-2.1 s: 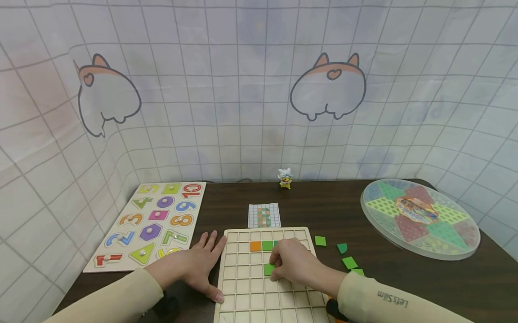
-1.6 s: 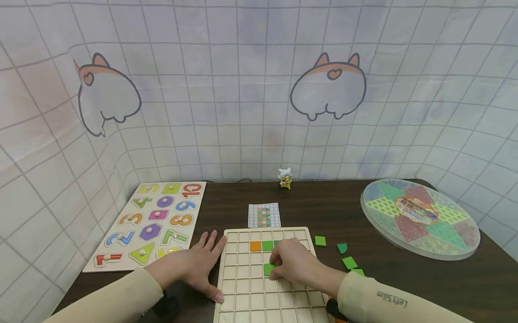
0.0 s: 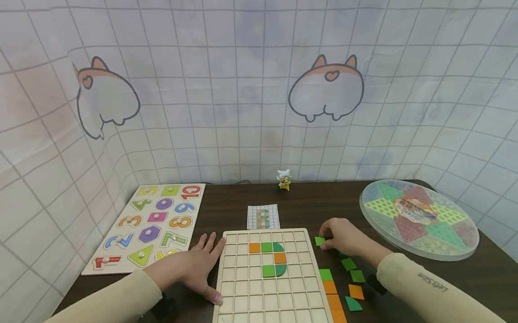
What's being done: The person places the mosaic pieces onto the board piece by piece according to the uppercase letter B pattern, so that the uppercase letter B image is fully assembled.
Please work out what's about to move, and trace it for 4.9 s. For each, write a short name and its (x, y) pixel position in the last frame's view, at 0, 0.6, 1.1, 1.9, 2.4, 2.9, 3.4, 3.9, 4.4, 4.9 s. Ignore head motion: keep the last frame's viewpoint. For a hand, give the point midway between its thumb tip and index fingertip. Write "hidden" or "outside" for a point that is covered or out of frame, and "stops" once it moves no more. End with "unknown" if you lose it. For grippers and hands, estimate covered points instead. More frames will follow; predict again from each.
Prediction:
light green square tile: (320, 241) (289, 244) (265, 253) (255, 260) stops
right hand: (317, 240) (289, 243) (264, 251) (255, 259) (256, 257) (257, 254) (294, 246) (338, 271) (351, 287) (352, 288)

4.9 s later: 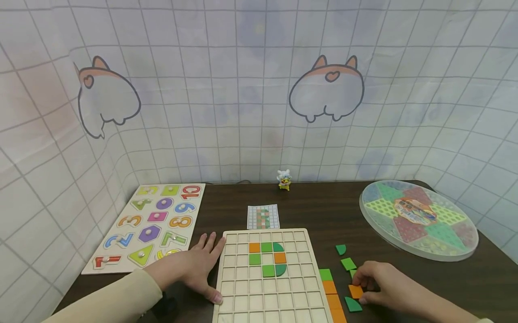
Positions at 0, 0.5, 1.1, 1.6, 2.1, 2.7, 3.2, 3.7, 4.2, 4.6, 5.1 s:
orange square tile: (356, 292) (332, 274) (284, 259) (259, 269) (254, 271) stops
right hand: (352, 288) (327, 273) (283, 258) (259, 268) (255, 272) (255, 272) (254, 271) (268, 261) (316, 248) (339, 252) (343, 259)

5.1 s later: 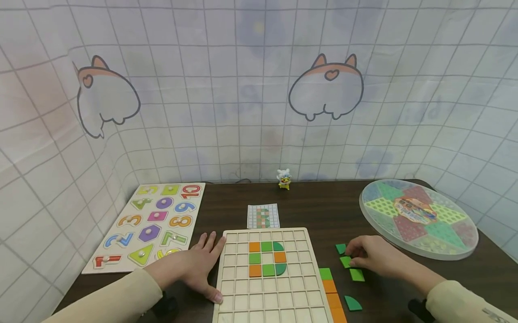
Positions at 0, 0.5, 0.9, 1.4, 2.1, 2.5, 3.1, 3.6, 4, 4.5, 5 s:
light green square tile: (346, 262) (347, 260) (347, 260) (341, 257) (268, 282) (257, 284) stops
right hand: (343, 258) (344, 257) (344, 258) (338, 255) (272, 281) (263, 283) (259, 283) (257, 281) (262, 279) (308, 253) (326, 280)

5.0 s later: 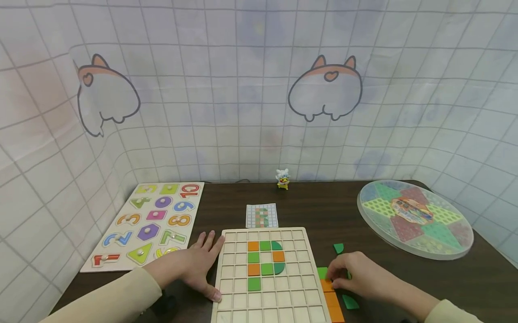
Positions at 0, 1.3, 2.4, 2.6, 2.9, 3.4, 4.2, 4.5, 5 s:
orange square tile: (327, 286) (326, 285) (323, 276) (311, 279) (283, 280) (269, 282) stops
right hand: (323, 279) (322, 280) (321, 277) (309, 278) (284, 280) (272, 281) (267, 279) (267, 279) (286, 261)

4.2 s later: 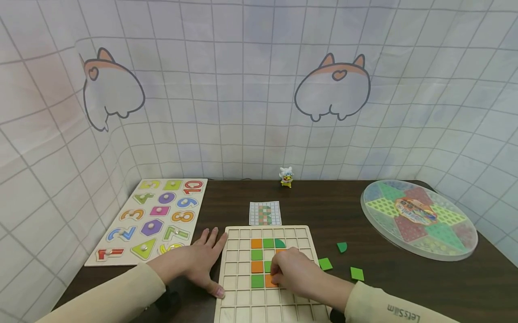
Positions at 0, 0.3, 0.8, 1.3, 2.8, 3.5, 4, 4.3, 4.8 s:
dark green quarter-circle tile: (342, 247) (342, 247) (342, 247) (342, 247) (343, 247) (314, 248) (292, 273) (286, 280) (284, 281)
right hand: (271, 276) (271, 277) (290, 259) (334, 236) (335, 248) (308, 247) (289, 268) (284, 274) (282, 276)

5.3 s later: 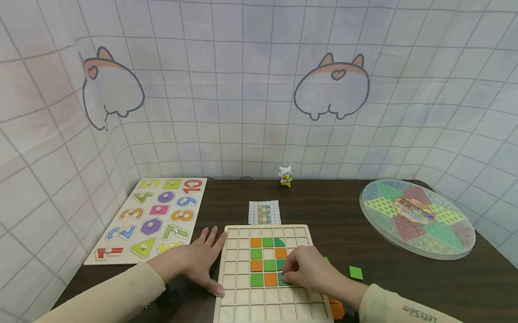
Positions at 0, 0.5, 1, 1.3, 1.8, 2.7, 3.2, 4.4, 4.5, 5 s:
orange square tile: (334, 300) (334, 300) (334, 300) (334, 300) (334, 300) (334, 300) (334, 300) (332, 286) stops
right hand: (281, 276) (282, 274) (303, 258) (324, 250) (323, 260) unknown

